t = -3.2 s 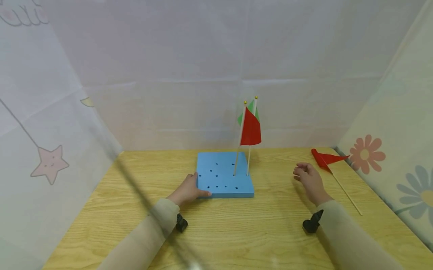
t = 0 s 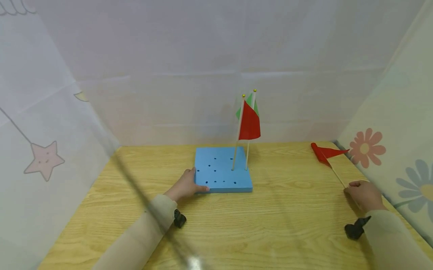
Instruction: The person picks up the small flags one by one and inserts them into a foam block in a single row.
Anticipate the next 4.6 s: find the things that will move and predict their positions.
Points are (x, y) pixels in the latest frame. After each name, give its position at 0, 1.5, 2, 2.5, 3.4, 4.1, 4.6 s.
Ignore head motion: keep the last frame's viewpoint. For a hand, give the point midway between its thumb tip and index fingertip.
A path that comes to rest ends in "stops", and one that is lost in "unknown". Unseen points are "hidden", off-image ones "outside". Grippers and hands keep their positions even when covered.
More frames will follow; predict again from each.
small red flag on a wooden stick: (330, 166) hidden (324, 150) (314, 138) (295, 126) (276, 124) (263, 124)

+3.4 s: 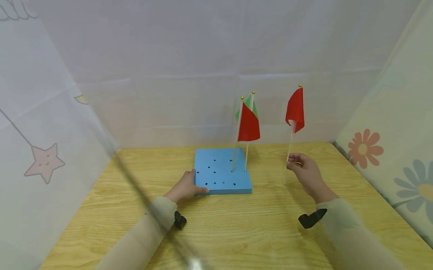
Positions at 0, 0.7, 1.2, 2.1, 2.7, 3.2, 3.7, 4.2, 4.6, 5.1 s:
small red flag on a wooden stick: (294, 127) (275, 126) (261, 125) (246, 126) (239, 127) (237, 128) (231, 129) (230, 129) (224, 133) (218, 134)
right hand: (292, 159) (275, 159) (264, 158) (250, 159) (244, 160) (240, 160) (236, 161) (233, 159) (228, 160) (222, 161)

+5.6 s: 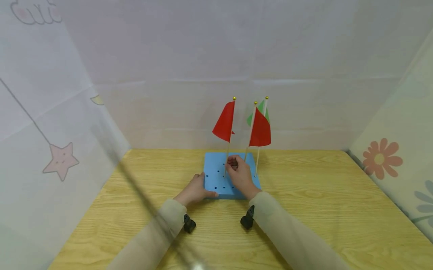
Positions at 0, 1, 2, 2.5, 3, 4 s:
right hand: (230, 163) (231, 161) (229, 166) (229, 167) (232, 167) (245, 170)

